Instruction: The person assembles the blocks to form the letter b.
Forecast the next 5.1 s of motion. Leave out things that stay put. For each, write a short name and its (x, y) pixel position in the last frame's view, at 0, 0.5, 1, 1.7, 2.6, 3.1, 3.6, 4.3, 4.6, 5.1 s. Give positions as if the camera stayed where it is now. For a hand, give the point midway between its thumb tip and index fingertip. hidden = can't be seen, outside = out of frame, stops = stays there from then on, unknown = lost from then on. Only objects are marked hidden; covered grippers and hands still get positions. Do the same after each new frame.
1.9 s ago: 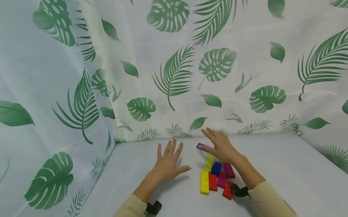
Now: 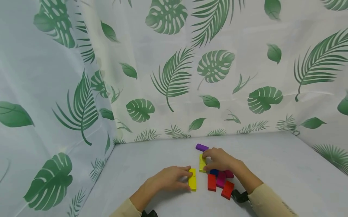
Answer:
lemon yellow block: (192, 180) (186, 182) (186, 182) (192, 190) (194, 192) (194, 193) (193, 193) (190, 192) stops
lemon yellow block: (202, 163) (197, 162) (191, 161) (191, 162) (190, 164) (190, 165) (190, 166) (189, 169) stops
left hand: (199, 182) (192, 182) (192, 183) (198, 190) (200, 190) (200, 189) (199, 193) (197, 191) stops
right hand: (208, 164) (203, 164) (197, 162) (197, 162) (197, 165) (196, 165) (196, 167) (195, 168) stops

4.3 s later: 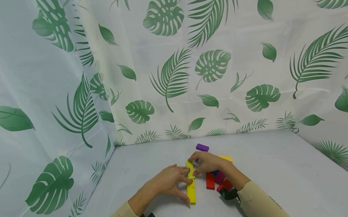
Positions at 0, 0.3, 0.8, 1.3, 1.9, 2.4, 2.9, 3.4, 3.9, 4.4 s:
right hand: (195, 168) (195, 168) (194, 169) (193, 170) (190, 169) (190, 168) (195, 154) (204, 148) (206, 151) (203, 151)

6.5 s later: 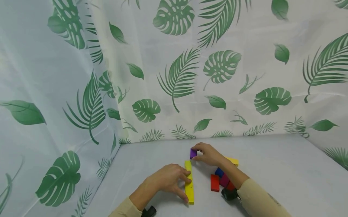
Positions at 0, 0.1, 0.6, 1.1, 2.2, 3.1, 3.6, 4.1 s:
purple block: (194, 154) (193, 153) (189, 153) (188, 155) stops

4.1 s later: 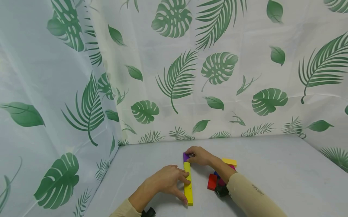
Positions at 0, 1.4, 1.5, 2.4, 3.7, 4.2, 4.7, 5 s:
right hand: (192, 157) (200, 149) (200, 149) (214, 150) (228, 160) (228, 157) (228, 157) (230, 159)

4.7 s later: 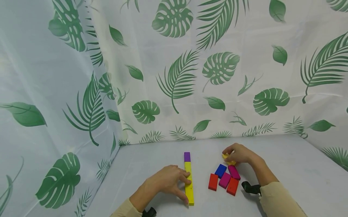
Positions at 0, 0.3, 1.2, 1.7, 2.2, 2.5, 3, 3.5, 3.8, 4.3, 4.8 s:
golden yellow block: (228, 159) (227, 158) (226, 158) (224, 156) (221, 152) (216, 150) (207, 150) (196, 149) (193, 147) (189, 146) (188, 147)
right hand: (229, 157) (231, 159) (231, 158) (230, 156) (226, 152) (220, 150) (211, 151) (201, 150) (197, 147) (195, 146) (194, 147)

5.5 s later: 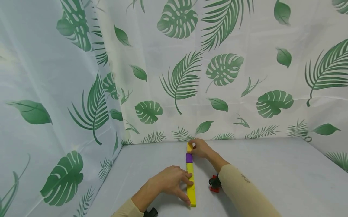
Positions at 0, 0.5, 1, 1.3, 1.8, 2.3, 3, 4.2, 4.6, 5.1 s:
right hand: (194, 148) (195, 149) (193, 151) (193, 151) (192, 151) (192, 151) (192, 147) (204, 162) (208, 166) (215, 174)

